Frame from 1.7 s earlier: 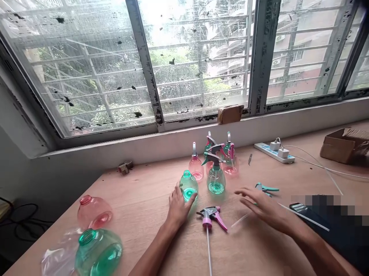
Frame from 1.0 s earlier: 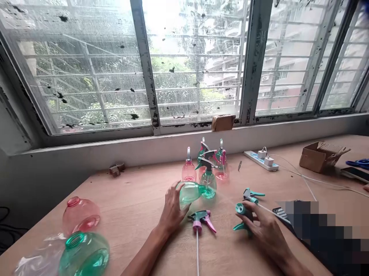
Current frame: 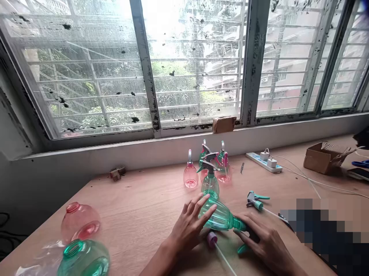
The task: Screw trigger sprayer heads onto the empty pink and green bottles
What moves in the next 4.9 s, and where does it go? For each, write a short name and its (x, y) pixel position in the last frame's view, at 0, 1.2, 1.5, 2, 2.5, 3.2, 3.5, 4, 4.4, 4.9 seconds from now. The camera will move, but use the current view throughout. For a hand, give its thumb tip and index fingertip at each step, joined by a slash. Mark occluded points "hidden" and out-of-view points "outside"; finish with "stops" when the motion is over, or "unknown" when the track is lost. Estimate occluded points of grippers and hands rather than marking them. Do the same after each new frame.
left hand: (208, 226)/(216, 206) (208, 224)/(202, 196) (212, 227)/(202, 194) (209, 226)/(205, 198) (204, 225)/(205, 200) (203, 222)/(204, 205) (203, 226)/(205, 203) (209, 232)/(205, 199) (209, 228)/(202, 196) (207, 228)/(200, 196)

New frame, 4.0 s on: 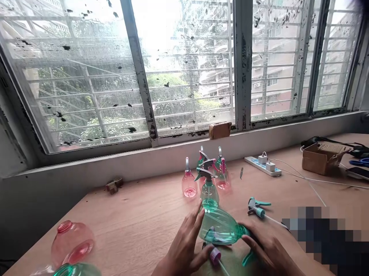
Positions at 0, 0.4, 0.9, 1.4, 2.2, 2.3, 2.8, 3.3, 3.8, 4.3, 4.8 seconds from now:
green plastic bottle: (219, 227) (216, 225) (214, 225) (214, 226) (214, 226) (214, 225) (213, 225) (215, 229) (217, 235) (216, 228) (214, 225)
teal and gray trigger sprayer head: (253, 242) (253, 240) (253, 245) (255, 254) (255, 249) (254, 249) (255, 251) (258, 257) (260, 267) (267, 267) (267, 261)
left hand: (210, 247)/(204, 211) (210, 242)/(201, 207) (208, 242)/(199, 207) (212, 251)/(198, 206) (211, 247)/(200, 207) (210, 245)/(199, 206) (211, 246)/(199, 206) (213, 251)/(200, 208) (216, 258)/(204, 209) (213, 247)/(198, 205) (212, 243)/(197, 203)
right hand: (244, 238)/(236, 225) (244, 237)/(238, 227) (243, 242)/(239, 229) (244, 238)/(238, 240) (242, 240)/(238, 234) (241, 243)/(238, 232) (242, 240)/(238, 238) (241, 246)/(242, 245) (243, 256)/(244, 257) (252, 230)/(240, 235) unknown

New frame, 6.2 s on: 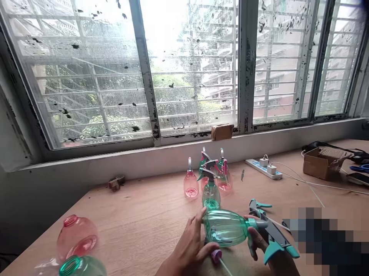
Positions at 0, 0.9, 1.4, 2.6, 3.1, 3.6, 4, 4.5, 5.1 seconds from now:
green plastic bottle: (225, 228) (233, 229) (230, 228) (226, 228) (230, 231) (226, 228) (228, 226) (228, 228) (229, 230)
left hand: (219, 250)/(205, 207) (227, 262)/(210, 210) (209, 246)/(209, 210) (213, 242)/(206, 208) (220, 252)/(204, 207) (214, 248)/(208, 210) (218, 248)/(210, 213) (219, 252)/(206, 208) (218, 253)/(210, 211)
right hand: (248, 224)/(245, 218) (256, 219)/(251, 219) (254, 217)/(254, 231) (249, 224)/(254, 242) (252, 222)/(250, 228) (250, 221)/(245, 220) (249, 219)/(249, 230) (249, 223)/(253, 238) (251, 221)/(246, 227)

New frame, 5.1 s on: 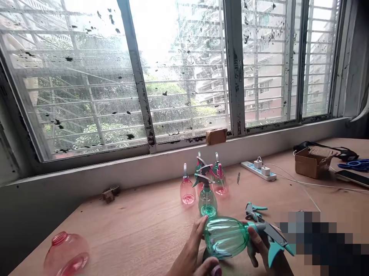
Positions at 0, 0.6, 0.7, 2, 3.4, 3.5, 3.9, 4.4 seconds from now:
green plastic bottle: (225, 237) (224, 236) (223, 235) (223, 240) (228, 238) (228, 239) (220, 244) (217, 243)
teal and gray trigger sprayer head: (274, 238) (274, 241) (273, 243) (276, 247) (274, 233) (274, 233) (272, 249) (269, 251)
left hand: (216, 263)/(206, 219) (214, 253)/(204, 216) (215, 258)/(204, 216) (205, 254)/(204, 220) (214, 267)/(209, 223) (214, 267)/(208, 223) (199, 232)/(216, 234) unknown
right hand: (247, 226)/(243, 233) (243, 227)/(252, 247) (242, 228)/(252, 248) (247, 232)/(242, 235) (249, 225)/(241, 218) (249, 226)/(241, 219) (246, 242)/(235, 224) unknown

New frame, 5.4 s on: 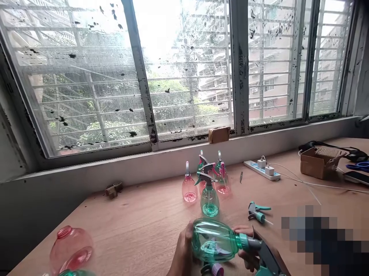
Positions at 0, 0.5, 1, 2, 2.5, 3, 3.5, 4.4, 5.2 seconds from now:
green plastic bottle: (214, 240) (224, 236) (227, 232) (228, 239) (218, 238) (228, 237) (227, 240) (227, 235) (228, 240)
teal and gray trigger sprayer head: (266, 255) (273, 242) (277, 238) (279, 240) (273, 250) (278, 235) (276, 240) (279, 246) (276, 238)
right hand: (236, 260)/(236, 239) (244, 230)/(243, 238) (250, 226)/(250, 222) (253, 227)/(245, 226) (245, 240)/(241, 228) (248, 226)/(247, 229) (248, 229)/(248, 239) (251, 232)/(246, 230) (255, 228)/(244, 222)

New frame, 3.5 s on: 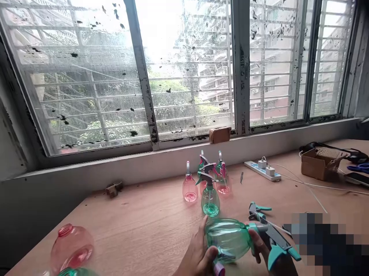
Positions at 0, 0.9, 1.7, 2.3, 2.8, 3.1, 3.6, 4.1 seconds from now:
green plastic bottle: (228, 239) (228, 235) (229, 240) (231, 238) (233, 242) (233, 244) (230, 239) (211, 221)
teal and gray trigger sprayer head: (277, 240) (280, 246) (278, 238) (276, 232) (278, 234) (277, 234) (274, 231) (249, 213)
right hand: (249, 229)/(249, 239) (253, 232)/(247, 230) (256, 228)/(245, 222) (253, 226)/(246, 224) (253, 223)/(244, 221) (252, 222)/(246, 222) (249, 223)/(243, 224) (239, 233)/(236, 230)

